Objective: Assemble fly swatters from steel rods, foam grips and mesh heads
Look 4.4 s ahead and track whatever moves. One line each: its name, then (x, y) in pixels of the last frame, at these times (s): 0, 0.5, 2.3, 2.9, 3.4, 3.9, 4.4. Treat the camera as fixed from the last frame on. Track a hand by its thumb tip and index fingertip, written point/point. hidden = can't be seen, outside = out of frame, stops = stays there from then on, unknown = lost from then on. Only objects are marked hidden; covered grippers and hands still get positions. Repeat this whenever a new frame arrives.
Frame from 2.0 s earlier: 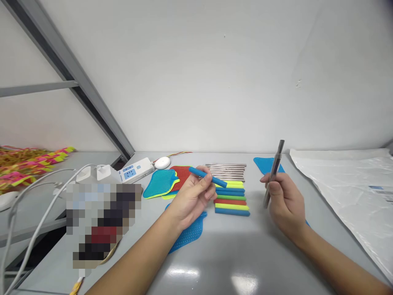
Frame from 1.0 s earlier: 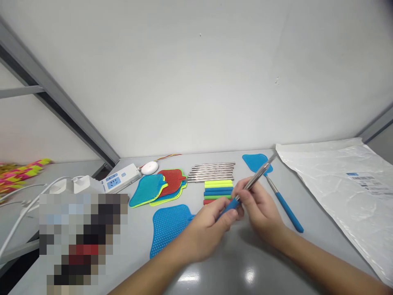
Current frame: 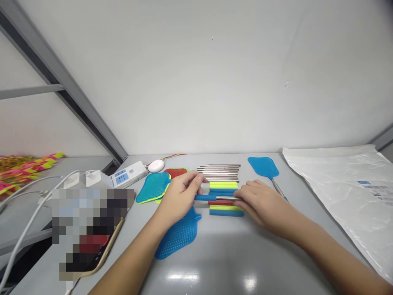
blue foam grip: (204, 197) (208, 206) (203, 241) (217, 249) (217, 250) (211, 246) (208, 254)
telescopic steel rod: (230, 198) (229, 207) (223, 190) (240, 202) (239, 203) (236, 203) (232, 203)
blue mesh swatter head: (179, 233) (179, 233) hidden (262, 167) (258, 168) (255, 167) (251, 169)
left hand: (203, 175)/(207, 182) (202, 172)/(217, 190) (225, 200)/(223, 217) (236, 204)/(233, 235) (234, 204)/(234, 235) (230, 201)/(230, 231) (229, 201)/(227, 227)
right hand: (238, 201)/(238, 204) (231, 212)/(239, 219) unknown

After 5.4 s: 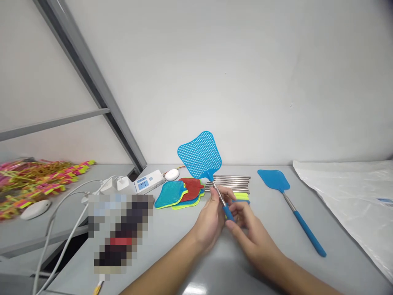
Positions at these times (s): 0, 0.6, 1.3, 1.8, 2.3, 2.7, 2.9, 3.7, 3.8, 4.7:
blue foam grip: (232, 218) (240, 222) (238, 241) (249, 243) (251, 243) (256, 243) (254, 243) (260, 249) (265, 250) (270, 247)
telescopic steel rod: (219, 193) (219, 200) (216, 205) (215, 199) (205, 193) (210, 188) (205, 187) (190, 181) (189, 183) (182, 179)
blue mesh swatter head: (201, 155) (189, 167) (191, 166) (182, 160) (160, 149) (172, 141) (164, 140) (128, 125) (118, 126) (99, 119)
left hand: (213, 185)/(233, 197) (206, 179)/(220, 184) (204, 176)/(212, 191) (202, 177)/(213, 189) (192, 174)/(202, 185) (213, 185)/(225, 199) (204, 181)/(216, 195) (190, 177)/(204, 190) (181, 172)/(195, 185) (185, 177)/(201, 188)
right hand: (229, 219)/(228, 213) (231, 218)/(228, 221) (224, 224)/(231, 231) (230, 220)/(232, 228) (231, 221)/(242, 241) (236, 221)/(246, 237) (234, 221)/(246, 236) (234, 226)/(248, 241) (236, 230)/(253, 245) (241, 228)/(260, 244)

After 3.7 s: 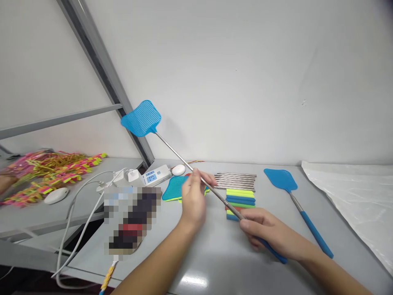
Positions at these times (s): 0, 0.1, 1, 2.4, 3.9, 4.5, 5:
blue foam grip: (265, 243) (271, 245) (276, 242) (294, 262) hidden (314, 247) (309, 248)
telescopic steel rod: (198, 175) (197, 176) (191, 173) (190, 173) (205, 140) (195, 151) (194, 168)
blue mesh swatter head: (142, 119) (134, 119) (117, 112) (117, 112) outside (72, 32) (79, 100)
left hand: (199, 171)/(212, 184) (190, 166)/(203, 179) (194, 171)/(209, 182) (188, 165)/(202, 180) (233, 149)/(239, 174) (238, 174)/(246, 187) (212, 173)/(223, 187)
right hand: (241, 220)/(253, 235) (242, 224)/(259, 240) (248, 222)/(265, 239) (246, 223)/(251, 239) (295, 233)/(303, 252) (300, 236)/(296, 241) (294, 242)/(296, 247)

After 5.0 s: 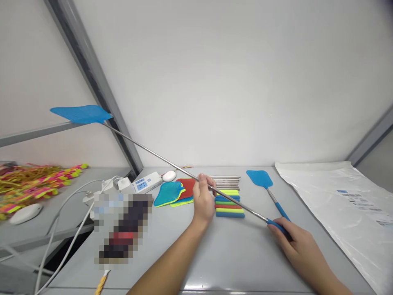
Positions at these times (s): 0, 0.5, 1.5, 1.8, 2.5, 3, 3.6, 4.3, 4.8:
blue foam grip: (281, 229) (284, 228) (280, 231) (279, 230) (275, 230) (275, 232) (270, 232) (274, 230) (273, 233)
telescopic steel rod: (186, 172) (189, 169) (188, 174) (187, 178) (192, 188) (196, 190) (208, 191) (209, 197) (213, 201)
blue mesh swatter head: (83, 114) (94, 111) (116, 120) (121, 132) (115, 143) (127, 148) (149, 153) (148, 161) (153, 163)
left hand: (202, 175)/(212, 186) (225, 181)/(231, 198) (233, 189)/(233, 207) (205, 175)/(210, 191) (170, 163)/(175, 177) (188, 169)/(192, 184) (214, 180)/(220, 196) (179, 169)/(177, 180) (189, 172)/(189, 186)
right hand: (270, 227)/(272, 231) (273, 226)/(276, 231) (270, 228)/(271, 233) (270, 228)/(271, 230) (267, 230)/(269, 230) (267, 232)/(269, 233) (261, 231)/(267, 238) (265, 230)/(267, 230) (263, 232)/(269, 237)

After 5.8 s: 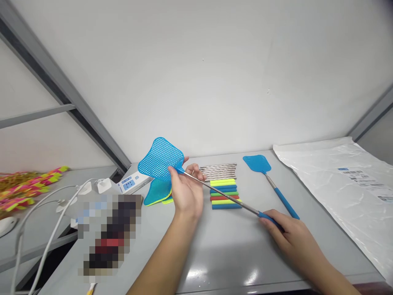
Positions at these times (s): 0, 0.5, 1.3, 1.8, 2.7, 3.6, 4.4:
blue foam grip: (270, 220) (271, 223) (270, 217) (286, 201) (278, 187) (278, 193) hidden
telescopic steel rod: (221, 193) (229, 197) (249, 202) (271, 179) (267, 177) (269, 177) hidden
blue mesh swatter head: (161, 158) (176, 164) (215, 174) (261, 159) (254, 160) stops
blue mesh swatter head: (158, 190) (158, 190) (158, 190) (158, 190) (158, 190) (168, 183) (166, 184)
left hand: (169, 166)/(186, 159) (192, 170)/(203, 167) (234, 187)/(252, 191) (248, 198)/(255, 203) (212, 169)/(215, 174) (174, 186)/(174, 184) (171, 185)/(172, 186)
right hand: (262, 220)/(261, 224) (261, 221)/(262, 228) (261, 217)/(255, 217) (285, 183)/(287, 192) (278, 187)/(279, 190) (276, 184)/(286, 194) (215, 162)/(218, 163)

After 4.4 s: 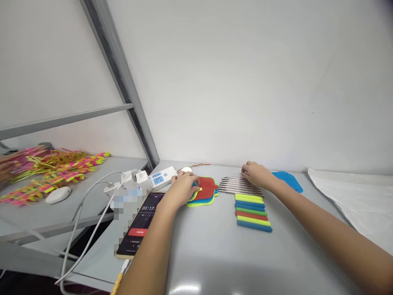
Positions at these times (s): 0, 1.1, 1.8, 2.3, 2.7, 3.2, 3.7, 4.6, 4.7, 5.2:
blue mesh swatter head: (193, 185) (211, 232) (210, 242) (212, 235) stops
telescopic steel rod: (241, 177) (247, 161) (259, 228) (276, 222) (289, 212) (337, 194) (320, 191) (304, 194) (309, 194) (301, 201)
blue foam grip: (254, 226) (254, 226) (254, 226) (272, 212) (271, 213) (303, 234) (300, 232) (289, 221) stops
left hand: (198, 187)/(199, 188) (231, 210)/(233, 209) (239, 244)/(237, 237) (279, 245)/(269, 231) (281, 219)/(282, 211) (299, 236)/(302, 259) (299, 235)/(305, 251) (287, 225)/(292, 242) stops
right hand: (242, 173)/(244, 175) (249, 165)/(247, 165) (255, 228)/(262, 230) (272, 225)/(274, 224) (274, 213)/(276, 219) (331, 175)/(325, 185) (315, 172)/(315, 185) (304, 178)/(285, 183) (316, 172)/(298, 179) (306, 174)/(299, 192)

